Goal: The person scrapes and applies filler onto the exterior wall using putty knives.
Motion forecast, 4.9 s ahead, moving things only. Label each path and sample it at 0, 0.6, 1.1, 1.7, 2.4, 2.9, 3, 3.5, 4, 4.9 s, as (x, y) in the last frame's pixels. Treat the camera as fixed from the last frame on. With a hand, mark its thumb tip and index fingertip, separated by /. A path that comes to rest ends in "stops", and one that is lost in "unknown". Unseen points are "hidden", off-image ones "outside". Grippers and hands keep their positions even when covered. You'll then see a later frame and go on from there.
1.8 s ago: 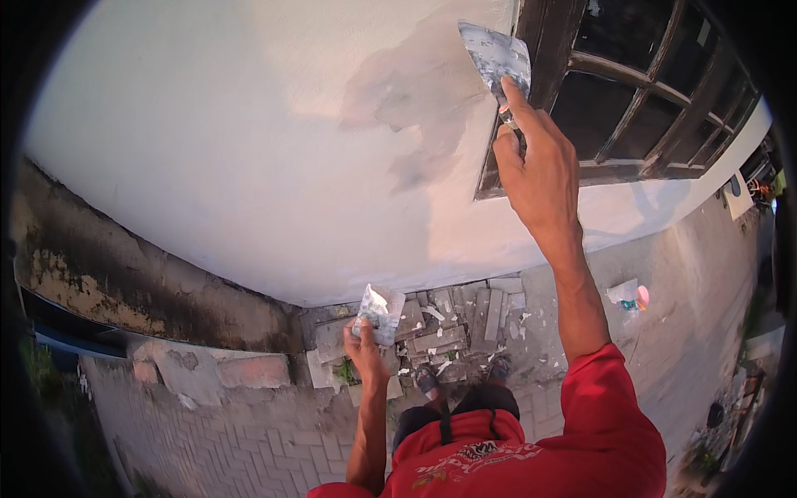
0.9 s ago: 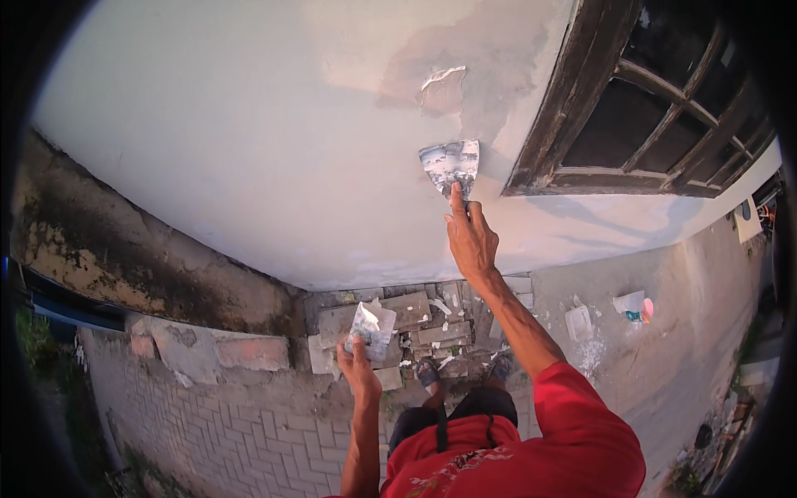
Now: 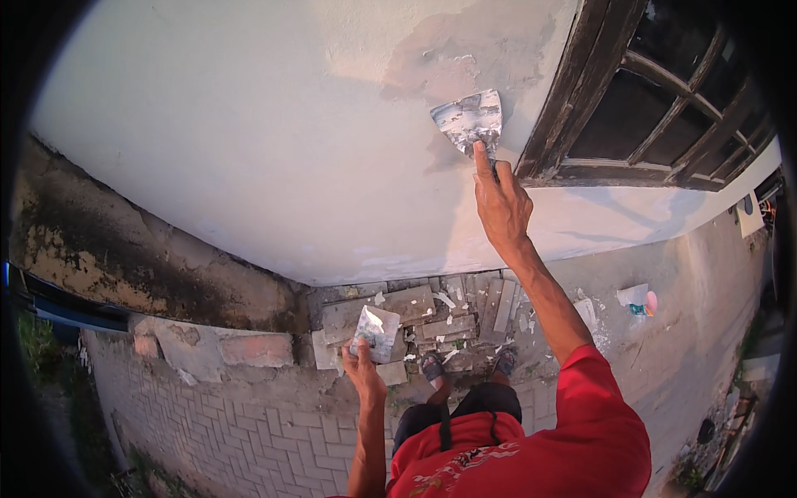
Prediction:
wide putty knife with dark handle: (473, 131) (492, 77) (505, 105) (484, 177) (525, 129) (535, 79) (518, 95) (487, 177) (472, 119) (442, 264)
flat rectangular scraper blade with filler: (375, 334) (380, 331) (382, 331) (386, 326) (388, 321) (392, 322) (391, 322) (383, 331) (385, 329) (391, 267)
left hand: (361, 340)/(362, 342) (365, 338)/(366, 339) (367, 339)/(366, 337) (370, 332)/(370, 332) (373, 327)/(371, 325) (377, 329)/(376, 327) (377, 329)/(376, 327) (369, 337)/(368, 336) (370, 335)/(369, 334) (380, 275)/(381, 272)
right hand: (483, 181)/(477, 147) (462, 134)/(486, 90) (492, 162)/(505, 119) (490, 221)/(490, 186) (534, 172)/(531, 140) (525, 130)/(538, 90) (510, 145)/(523, 105) (482, 217)/(494, 185) (457, 170)/(475, 128) (486, 290)/(464, 267)

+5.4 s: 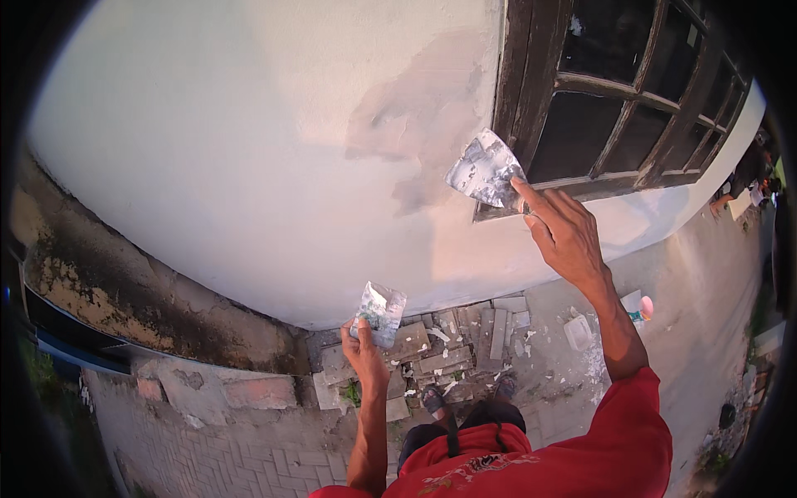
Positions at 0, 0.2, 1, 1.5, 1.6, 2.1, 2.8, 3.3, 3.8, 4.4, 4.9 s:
wide putty knife with dark handle: (497, 176) (520, 98) (499, 64) (518, 80) (528, 94) (494, 48) (481, 113) (476, 151) (467, 186) (489, 148) (465, 194)
flat rectangular scraper blade with filler: (379, 314) (392, 327) (458, 334) (464, 336) (466, 338) (452, 343) (440, 368) (435, 380) (431, 388) (430, 378) (431, 377)
left hand: (360, 321)/(363, 319) (374, 334)/(376, 334) (447, 345)/(445, 344) (455, 347)/(453, 347) (455, 349)/(453, 349) (439, 353)/(440, 352) (429, 375)/(429, 375) (424, 387)/(425, 388) (420, 395)/(419, 395) (418, 386)/(418, 387) (419, 385)/(418, 385)
right hand: (534, 220)/(520, 177) (554, 142)/(538, 105) (552, 73)/(516, 67) (564, 101)/(533, 86) (571, 121)/(542, 101) (510, 102)/(500, 61) (488, 162)/(482, 122) (479, 194)/(476, 158) (467, 225)/(468, 192) (499, 193)/(492, 156) (466, 228)/(467, 197)

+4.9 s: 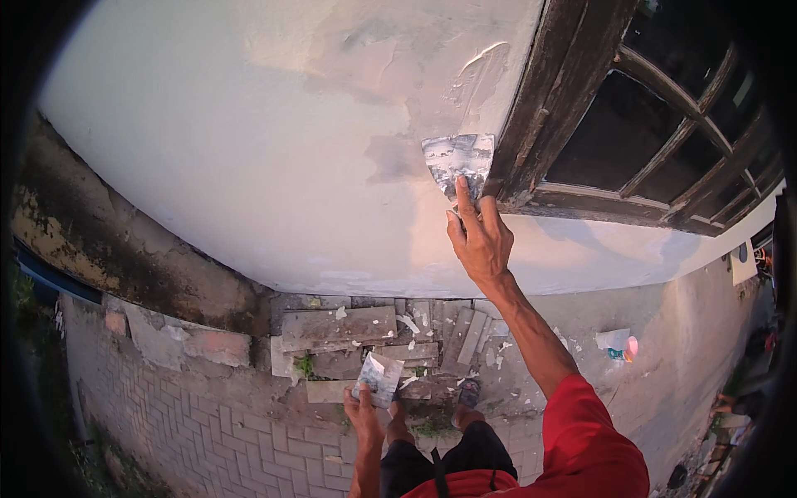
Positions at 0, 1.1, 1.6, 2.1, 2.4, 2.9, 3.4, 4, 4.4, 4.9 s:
wide putty knife with dark handle: (461, 173) (463, 168) (459, 221) (435, 254) (417, 284) (452, 244) (450, 220) (482, 108) (483, 27) (507, 121)
flat rectangular scraper blade with filler: (379, 380) (376, 388) (377, 387) (370, 316) (373, 300) (353, 281) (320, 250) (315, 322) (315, 317) (308, 311)
left hand: (362, 386)/(363, 385) (362, 391)/(362, 391) (362, 394)/(362, 394) (348, 323)/(350, 320) (348, 298)/(351, 292) (325, 274)/(331, 272) (294, 243)/(299, 241) (294, 324)/(296, 322) (295, 317)/(297, 315) (288, 307)/(290, 307)
right hand: (453, 217)/(462, 178) (456, 215)/(462, 176) (454, 263)/(463, 226) (456, 287)/(449, 259) (444, 299)/(429, 280) (508, 253)/(473, 238) (520, 242)/(486, 214) (514, 172)/(504, 115) (528, 91)/(492, 33) (509, 180)/(512, 130)

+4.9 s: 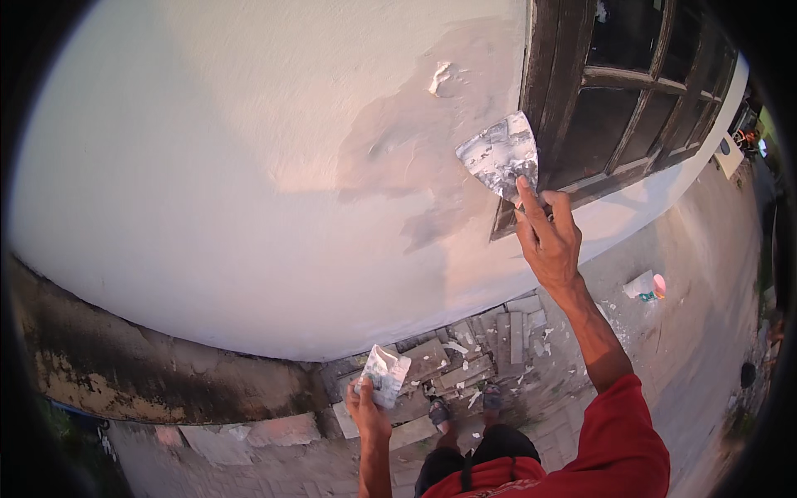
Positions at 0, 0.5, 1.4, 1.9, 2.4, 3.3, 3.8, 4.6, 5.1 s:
wide putty knife with dark handle: (509, 168) (506, 73) (453, 233) (447, 133) (440, 223) (513, 120) (494, 184) (410, 161) (449, 136)
flat rectangular scraper blade with filler: (384, 376) (378, 384) (379, 398) stops
left hand: (365, 380)/(365, 379) (361, 387)/(361, 385) (362, 401)/(362, 399) (362, 401)/(363, 398) (359, 406)/(359, 403) (364, 403)/(364, 402) (369, 396)/(368, 394) (362, 403)/(362, 402) (366, 404)/(366, 400)
right hand: (524, 214)/(520, 180) (516, 142)/(514, 88) (453, 273)/(459, 235) (443, 193)/(447, 140) (438, 271)/(445, 229) (532, 167)/(523, 131) (501, 228)/(501, 191) (397, 222)/(408, 169) (455, 199)/(451, 147)

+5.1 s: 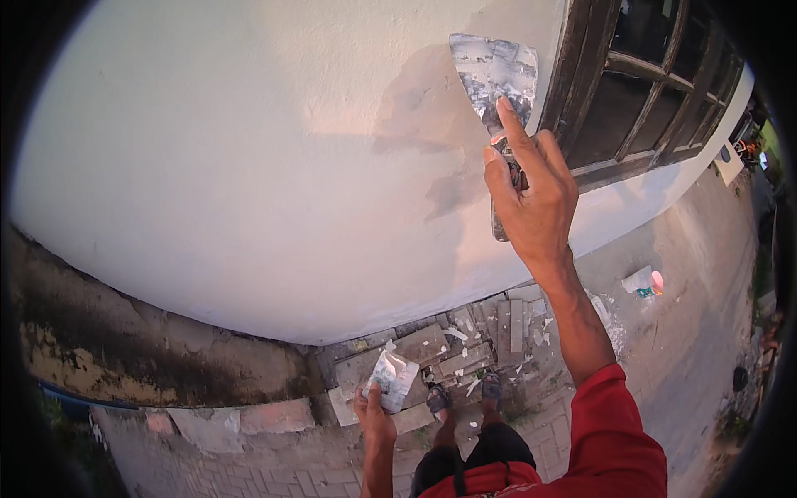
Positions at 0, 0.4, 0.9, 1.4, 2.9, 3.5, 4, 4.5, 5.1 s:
wide putty knife with dark handle: (497, 95) (431, 182) (451, 106) (510, 96) (498, 124) (543, 120) (485, 281) (481, 314) (462, 176)
flat rectangular scraper blade with filler: (391, 380) (388, 385) (393, 385) (390, 390) (396, 381) (398, 376) (407, 328) (398, 321) (372, 380)
left hand: (375, 386)/(374, 382) (371, 392)/(371, 389) (374, 390)/(375, 389) (373, 397)/(372, 392) (379, 387)/(379, 383) (381, 381)/(381, 380) (380, 332)/(382, 328) (377, 328)/(376, 327) (356, 386)/(356, 384)
right hand: (497, 158)/(500, 103) (436, 229)/(433, 188) (442, 168)/(450, 112) (514, 159)/(517, 107) (499, 177)/(504, 131) (539, 178)/(549, 131) (514, 303)/(501, 274) (526, 327)/(496, 312) (423, 217)/(460, 183)

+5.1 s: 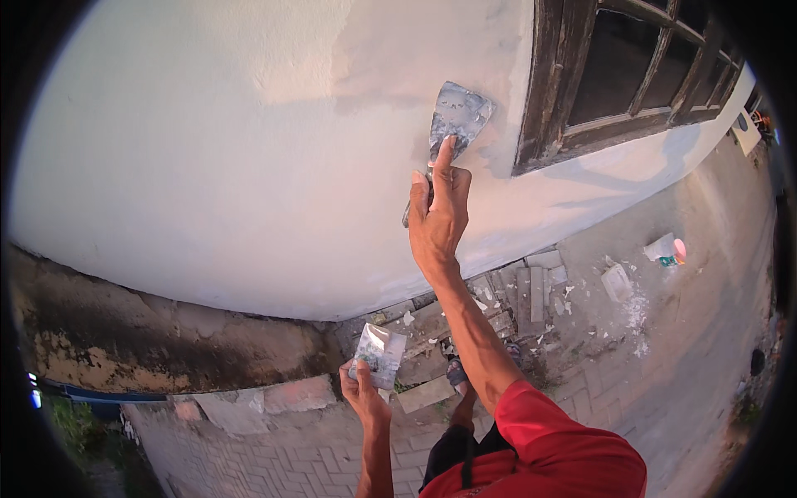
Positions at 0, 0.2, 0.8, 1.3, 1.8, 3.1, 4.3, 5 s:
wide putty knife with dark handle: (453, 132) (429, 165) (461, 132) (463, 195) (482, 118) (491, 153) (467, 165) (439, 216)
flat rectangular scraper blade with filler: (377, 356) (372, 364) (384, 365) (388, 362) (387, 361) (392, 363) stops
left hand: (360, 363)/(361, 361) (356, 370)/(356, 367) (368, 370)/(368, 367) (371, 367)/(371, 366) (369, 367)/(370, 364) (375, 370)/(375, 369) stops
right hand: (415, 181)/(451, 139) (408, 206)/(434, 169) (496, 179)/(468, 144) (457, 238)/(464, 201) (453, 169)/(480, 124) (481, 197)/(495, 159) (434, 201)/(463, 172) (444, 255)/(451, 219)

